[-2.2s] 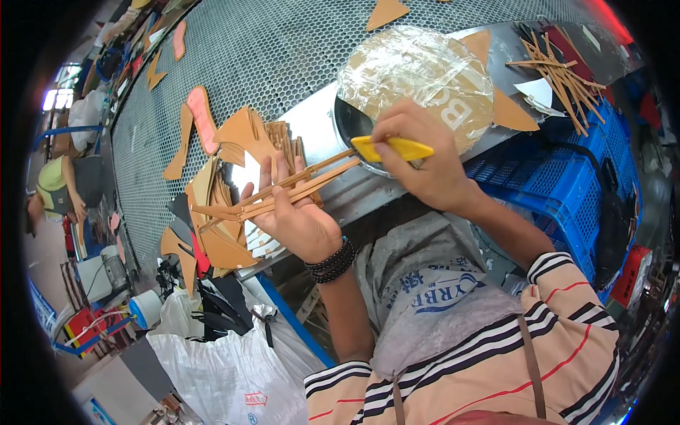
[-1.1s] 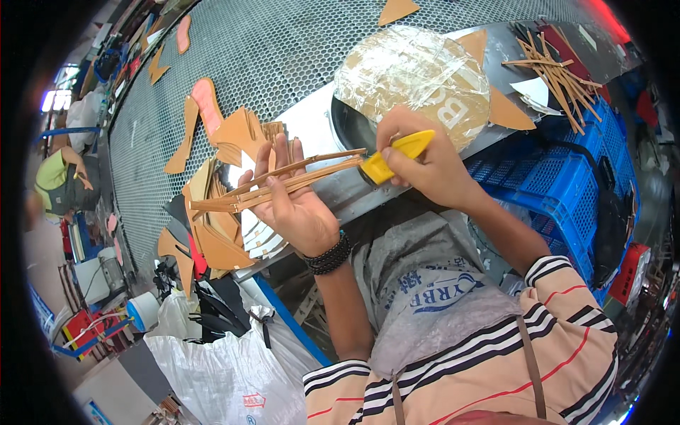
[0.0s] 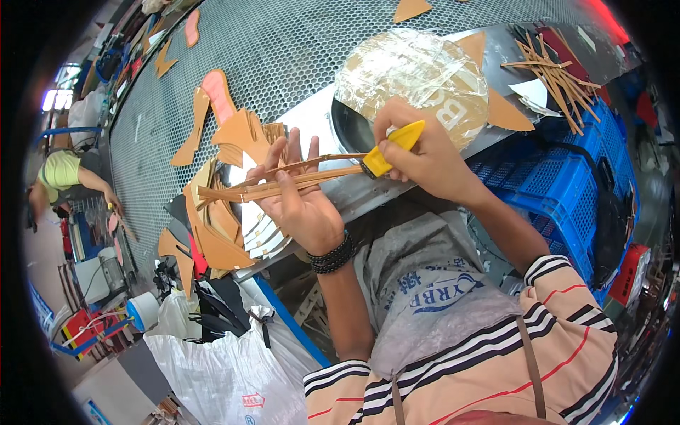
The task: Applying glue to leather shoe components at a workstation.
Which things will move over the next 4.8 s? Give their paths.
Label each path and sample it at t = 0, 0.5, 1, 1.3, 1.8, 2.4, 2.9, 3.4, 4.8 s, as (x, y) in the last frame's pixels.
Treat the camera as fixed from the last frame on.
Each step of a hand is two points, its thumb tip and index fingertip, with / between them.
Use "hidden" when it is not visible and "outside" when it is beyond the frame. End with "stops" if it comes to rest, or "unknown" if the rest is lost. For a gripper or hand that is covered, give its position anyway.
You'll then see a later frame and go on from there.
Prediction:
yellow glue brush: (392, 149) (486, 136) (488, 112) (473, 109) (474, 117) (482, 118) (435, 97) (503, 130) (434, 191)
bunch of thin tan leather strips: (280, 182) (286, 1) outside (179, 75) (225, 97) (164, 102) hidden hidden hidden
tan slotted leather shoe upper: (194, 134) (194, 134) (194, 134) (194, 134) (213, 99) (235, 93) stops
left hand: (282, 168)/(260, 163) outside (297, 7)/outside (183, 86)/(184, 87) (232, 109)/(215, 113) (169, 118)/(169, 122) (116, 208)/(113, 213) (101, 236)/(104, 234) (307, 307)/(321, 268)
right hand: (387, 156)/(389, 149) (480, 123)/(481, 121) (490, 98)/(489, 95) (474, 96)/(472, 92) (476, 104)/(473, 99) (485, 102)/(484, 99) (446, 82)/(447, 79) (503, 117)/(501, 108) (392, 198)/(379, 211)

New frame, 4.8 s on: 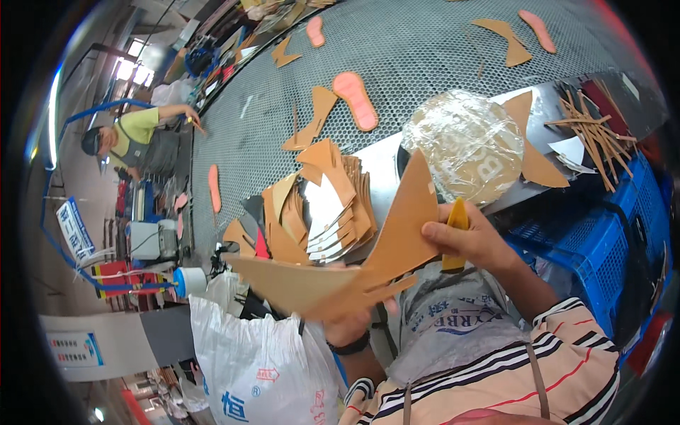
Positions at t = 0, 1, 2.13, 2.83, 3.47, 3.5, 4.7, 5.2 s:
yellow glue brush: (457, 228) (446, 192) (444, 184) (475, 221) (469, 223) (470, 221) (481, 214) (486, 235)
tan slotted leather shoe upper: (361, 271) (361, 218) (377, 206) (421, 242) (419, 245) (422, 242) (433, 239) (423, 283)
left hand: (346, 296)/(364, 272) (402, 232)/(400, 234) (407, 228)/(410, 229) (402, 249)/(390, 238) (393, 253)/(381, 241) (394, 252)/(382, 241) (411, 254)/(392, 238) (419, 306)/(428, 307)
right hand: (424, 228)/(415, 237) (435, 196)/(435, 186) (438, 182)/(440, 177) (452, 221)/(459, 245) (454, 236)/(461, 242) (453, 236)/(461, 242) (461, 231)/(464, 237) (463, 256)/(466, 254)

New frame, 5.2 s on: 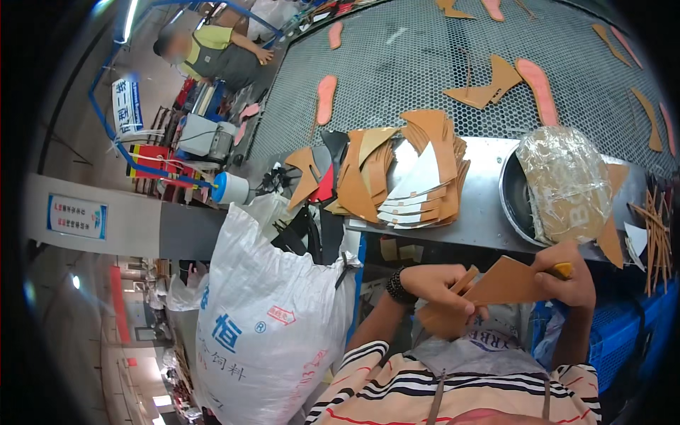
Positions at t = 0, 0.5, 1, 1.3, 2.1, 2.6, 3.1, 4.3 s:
yellow glue brush: (562, 271) (576, 236) (540, 215) (534, 217) (539, 219) (538, 217) (538, 216) (554, 222)
tan slotted leather shoe upper: (489, 289) (490, 299) (431, 232) (421, 236) (453, 283) (418, 230) (424, 215) (416, 215)
left hand: (475, 309)/(478, 313) (449, 310)/(472, 287) (440, 240)/(436, 231) (448, 248)/(437, 219) (452, 249)/(445, 243) (458, 240)/(451, 224) (462, 237)/(455, 206) (455, 229)/(437, 203)
right hand: (537, 281)/(537, 280) (572, 215)/(556, 227) (532, 215)/(534, 205) (526, 218)/(529, 209) (531, 217)/(533, 210) (530, 216)/(534, 210) (529, 215)/(533, 207) (543, 219)/(542, 210)

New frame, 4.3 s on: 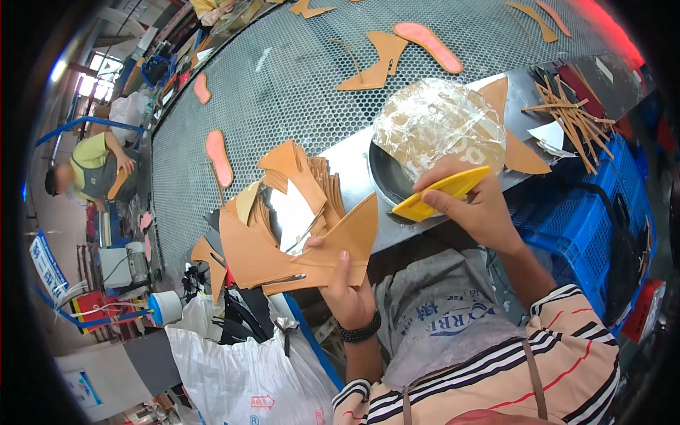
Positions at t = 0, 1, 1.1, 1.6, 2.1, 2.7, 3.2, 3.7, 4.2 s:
yellow glue brush: (441, 192) (443, 196) (443, 196) (431, 205) (410, 249) (432, 227) (430, 250) (455, 204) (461, 193)
tan slotted leather shoe upper: (302, 263) (302, 262) (304, 261) (307, 263) (307, 262) (311, 261) (312, 263) (317, 268) (390, 247)
left hand: (346, 254)/(317, 240) (350, 253)/(321, 238) (351, 253)/(321, 238) (353, 253)/(325, 238) (352, 253)/(326, 239) (333, 250)/(329, 237) (331, 257)/(333, 234) (337, 262)/(336, 245) (388, 295)/(403, 283)
right hand: (425, 198)/(421, 189) (426, 195)/(421, 189) (426, 196)/(422, 188) (416, 206)/(415, 195) (396, 255)/(394, 243) (416, 233)/(413, 223) (416, 251)/(420, 242) (436, 200)/(441, 194) (433, 198)/(415, 177)

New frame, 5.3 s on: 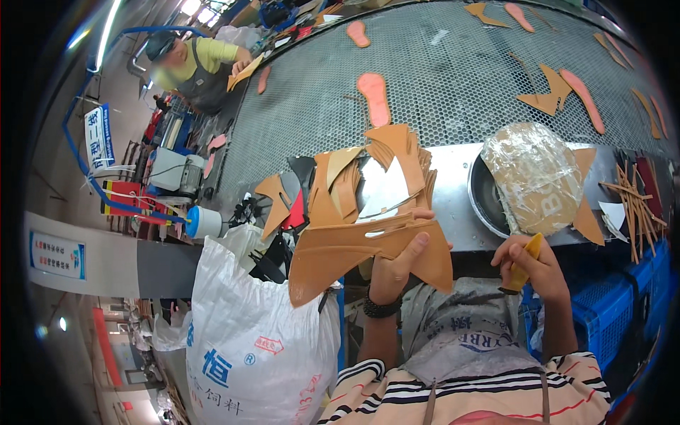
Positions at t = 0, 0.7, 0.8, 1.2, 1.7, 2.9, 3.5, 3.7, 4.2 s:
yellow glue brush: (524, 263) (513, 220) (510, 221) (508, 217) (512, 218) (518, 250) (520, 248) (519, 286) (530, 255)
tan slotted leather shoe upper: (370, 242) (396, 247) (407, 242) (415, 239) (413, 238) (419, 238) (424, 242) (418, 229) (350, 89)
left hand: (419, 230)/(431, 217) (428, 240)/(431, 232) (431, 234)/(433, 230) (437, 235)/(439, 227) (445, 238)/(446, 233) (451, 227)/(458, 230) (461, 241)/(463, 235) (455, 233)/(457, 228) (341, 100)/(346, 118)
right hand: (507, 246)/(497, 266) (504, 219)/(504, 208) (502, 220)/(505, 209) (501, 218)/(506, 206) (502, 219)/(502, 211) (505, 252)/(507, 247) (511, 245)/(510, 241) (508, 289)/(506, 285) (522, 256)/(521, 254)

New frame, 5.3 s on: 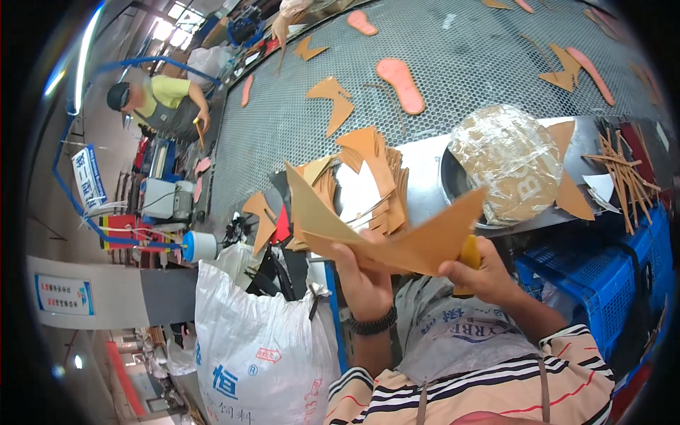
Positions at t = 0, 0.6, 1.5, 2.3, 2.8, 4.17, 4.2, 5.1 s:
yellow glue brush: (467, 262) (518, 197) (485, 205) (481, 205) (510, 199) (483, 265) (488, 258) (514, 240)
tan slotted leather shoe upper: (385, 249) (416, 271) (419, 211) (451, 301) (396, 304) (393, 242) (392, 243) (387, 247)
left hand: (327, 252)/(358, 244) (443, 296)/(455, 283) (448, 229)/(448, 232) (426, 317)/(421, 303) (391, 335)/(403, 337) (423, 247)/(403, 232) (423, 248)/(403, 233) (422, 256)/(403, 238)
right hand: (441, 267)/(440, 258) (496, 194)/(498, 198) (471, 208)/(475, 201) (471, 209)/(473, 202) (501, 191)/(497, 188) (465, 270)/(467, 262) (473, 260)/(475, 252) (510, 227)/(512, 226)

